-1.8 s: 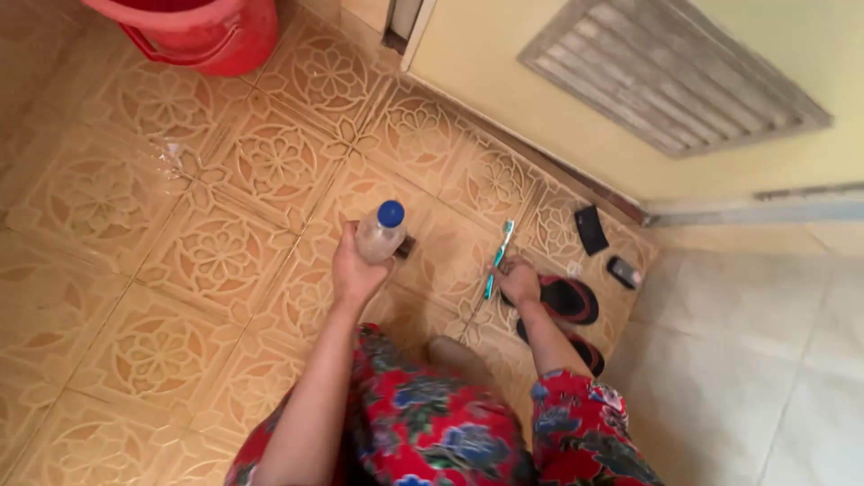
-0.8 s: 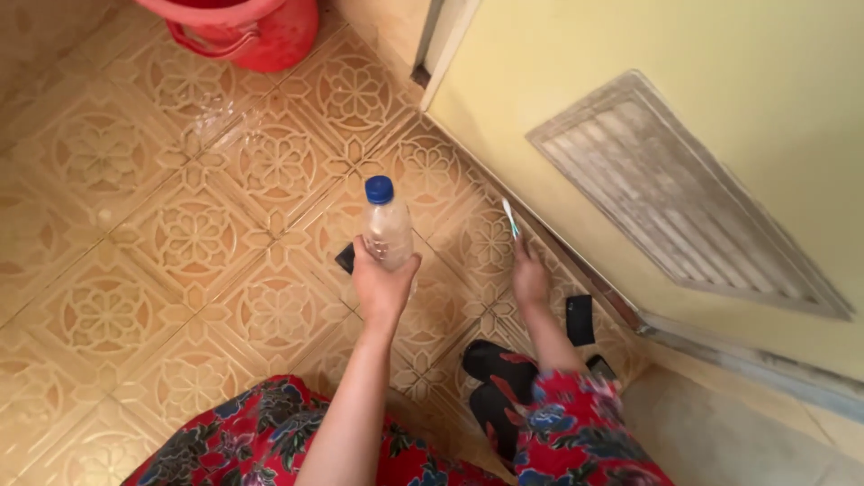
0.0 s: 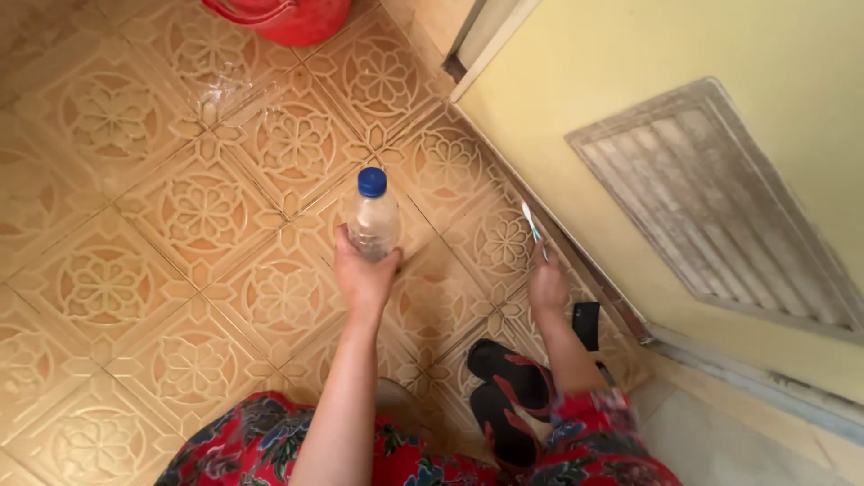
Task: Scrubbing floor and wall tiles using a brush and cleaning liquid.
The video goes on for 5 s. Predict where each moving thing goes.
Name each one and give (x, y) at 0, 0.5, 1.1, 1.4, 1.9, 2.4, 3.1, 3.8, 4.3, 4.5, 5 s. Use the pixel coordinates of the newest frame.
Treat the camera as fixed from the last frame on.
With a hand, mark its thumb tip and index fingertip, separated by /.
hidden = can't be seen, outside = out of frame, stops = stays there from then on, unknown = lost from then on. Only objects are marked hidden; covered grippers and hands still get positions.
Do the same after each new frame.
clear plastic bottle with blue cap: (374, 217) (379, 214) (395, 225) (414, 227) (365, 242) (363, 240) (364, 239) (392, 235) (387, 230) (397, 229) (391, 222)
teal and white toothbrush: (536, 234) (432, 87) (484, 156) (543, 239) (519, 198) (567, 262) (557, 248) (547, 240) (620, 337) (562, 262) (560, 270)
left hand: (398, 249)/(354, 225) (401, 246)/(353, 217) (411, 260)/(374, 231) (437, 266)/(395, 236) (403, 256)/(356, 244) (402, 253)/(343, 243) (406, 252)/(344, 242) (433, 256)/(377, 229) (427, 249)/(372, 222) (435, 252)/(389, 226) (432, 244)/(376, 220)
right hand: (540, 255)/(542, 238) (435, 118)/(439, 91) (491, 175)/(494, 159) (547, 260)/(547, 248) (534, 229)/(530, 208) (576, 286)/(575, 273) (569, 276)/(562, 258) (559, 261)/(561, 253) (630, 366)/(626, 345) (581, 291)/(569, 270) (563, 293)/(557, 285)

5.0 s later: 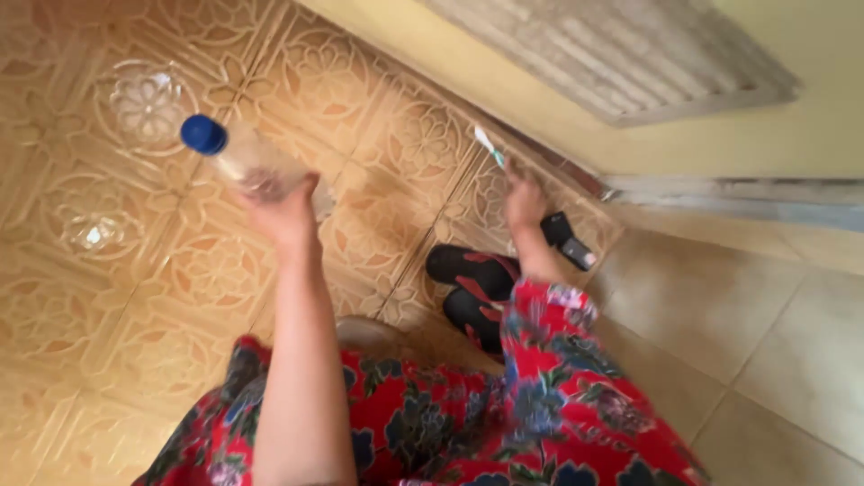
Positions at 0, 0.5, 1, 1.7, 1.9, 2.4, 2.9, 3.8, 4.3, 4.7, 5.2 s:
clear plastic bottle with blue cap: (254, 162) (247, 164) (120, 203) (87, 209) (80, 210) outside outside outside outside outside (65, 391)
teal and white toothbrush: (497, 155) (407, 194) (463, 143) stops
black scrub brush: (256, 204) (256, 204) (256, 204) (291, 220) (280, 170) (179, 222) (30, 262) (50, 165) (30, 107) (15, 113) (144, 239)
left hand: (311, 171)/(240, 166) (304, 171)/(231, 164) (192, 189)/(108, 198) (155, 198)/(81, 218) (146, 201)/(70, 215) outside outside outside outside (7, 406)/outside (71, 412)/(40, 398)
right hand: (505, 178)/(499, 172) (439, 208)/(428, 193) (317, 217)/(317, 213) (315, 232)/(304, 199) (296, 180)/(291, 160) (224, 217)/(183, 208) (51, 265)/(49, 232) (82, 167)/(87, 146) (37, 141)/(57, 125) (34, 157)/(46, 135) (213, 243)/(169, 242)

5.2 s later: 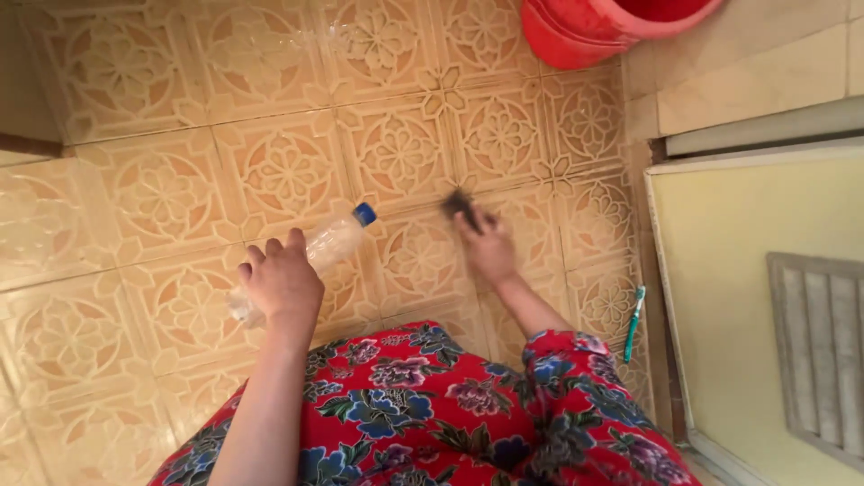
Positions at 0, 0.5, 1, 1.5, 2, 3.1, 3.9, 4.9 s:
clear plastic bottle with blue cap: (316, 254) (319, 247) (309, 218) (315, 211) (323, 207) (311, 229) (289, 252) outside
black scrub brush: (460, 209) (450, 211) (381, 132) (413, 99) (474, 150) (476, 184) (392, 296) (294, 239)
left hand: (304, 273)/(296, 242) (317, 284)/(297, 245) (321, 256)/(284, 213) (330, 248)/(294, 206) (337, 245)/(299, 203) (325, 267)/(286, 230) (306, 291)/(266, 258) (49, 425)/outside
right hand: (474, 244)/(455, 219) (458, 239)/(444, 218) (412, 115)/(422, 113) (431, 101)/(440, 102) (473, 162)/(478, 143) (481, 213)/(473, 188) (403, 319)/(387, 314) (302, 264)/(287, 250)

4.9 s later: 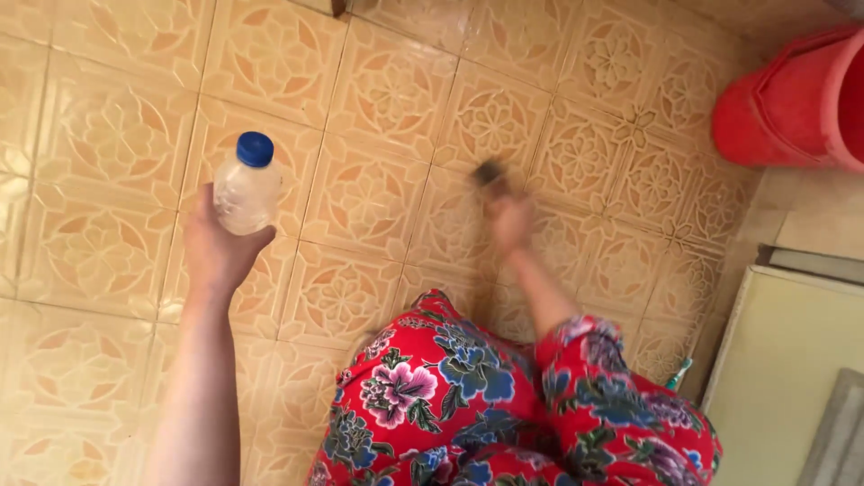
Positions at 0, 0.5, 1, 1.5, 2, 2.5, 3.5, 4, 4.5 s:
clear plastic bottle with blue cap: (247, 186) (263, 212) (260, 237) (262, 245) (256, 257) (298, 219) (195, 203) (204, 209) (212, 209)
black scrub brush: (490, 178) (445, 158) (424, 153) (461, 169) (439, 180) (409, 192) (394, 149) (411, 79) (308, 49)
left hand: (273, 229)/(225, 186) (275, 248)/(239, 209) (263, 276)/(231, 233) (263, 286)/(235, 245) (270, 289)/(235, 265) (305, 266)/(279, 229) (237, 205)/(183, 192) (243, 202)/(207, 189) (251, 202)/(229, 197)
right hand: (484, 202)/(477, 185) (456, 181)/(455, 163) (428, 174)/(427, 152) (460, 192)/(458, 171) (440, 205)/(432, 185) (433, 212)/(427, 189) (426, 141)/(427, 131) (432, 114)/(410, 86) (325, 56)/(331, 37)

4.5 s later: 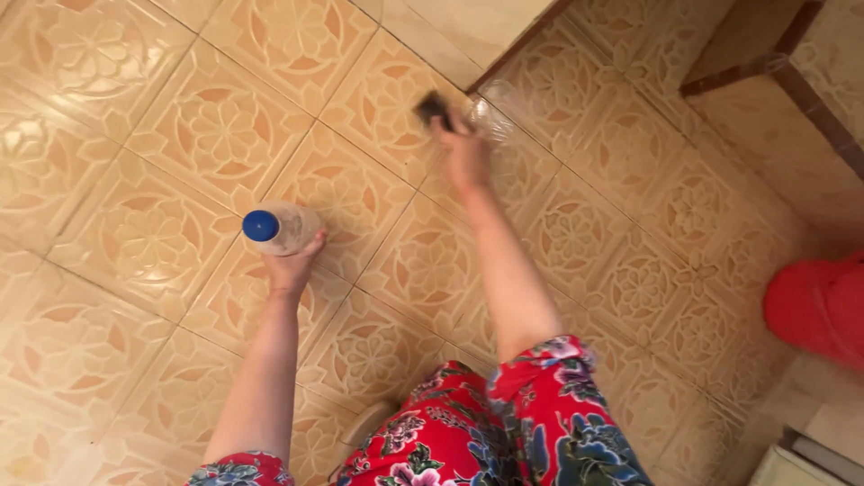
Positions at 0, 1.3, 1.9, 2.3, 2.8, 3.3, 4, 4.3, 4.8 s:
clear plastic bottle with blue cap: (283, 228) (237, 245) (190, 296) (205, 303) (221, 319) (218, 332) (209, 331) (202, 328) (184, 334)
black scrub brush: (435, 112) (292, 265) (331, 352) (365, 333) (341, 288) (328, 274) (364, 246) (337, 293) (292, 376)
left hand: (324, 234)/(303, 221) (276, 247)/(244, 232) (235, 294)/(202, 283) (248, 306)/(215, 293) (262, 317)/(227, 302) (256, 326)/(212, 312) (243, 334)/(198, 313) (243, 331)/(201, 314) (229, 335)/(191, 324)
right hand: (448, 123)/(460, 109) (318, 268)/(317, 251) (366, 350)/(337, 349) (394, 359)/(369, 341) (373, 315)/(344, 296) (364, 305)/(334, 287) (377, 257)/(366, 241) (337, 301)/(331, 282) (299, 383)/(287, 359)

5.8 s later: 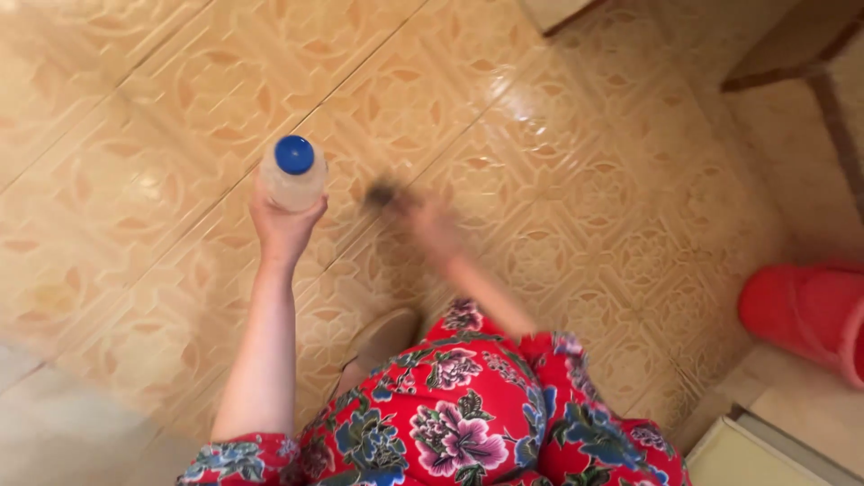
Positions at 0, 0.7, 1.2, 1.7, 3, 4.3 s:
clear plastic bottle with blue cap: (293, 174) (418, 189) (446, 199) (458, 201) (466, 204) (271, 161)
black scrub brush: (385, 197) (442, 230) (487, 197) (583, 236) (641, 302) (452, 122)
left hand: (326, 192)/(290, 162) (422, 212)/(409, 173) (449, 224)/(437, 184) (463, 226)/(454, 189) (469, 230)/(462, 192) (307, 184)/(267, 157)
right hand: (406, 222)/(387, 204) (451, 259)/(446, 240) (489, 226)/(485, 205) (574, 258)/(580, 241) (638, 302)/(636, 307) (459, 149)/(461, 128)

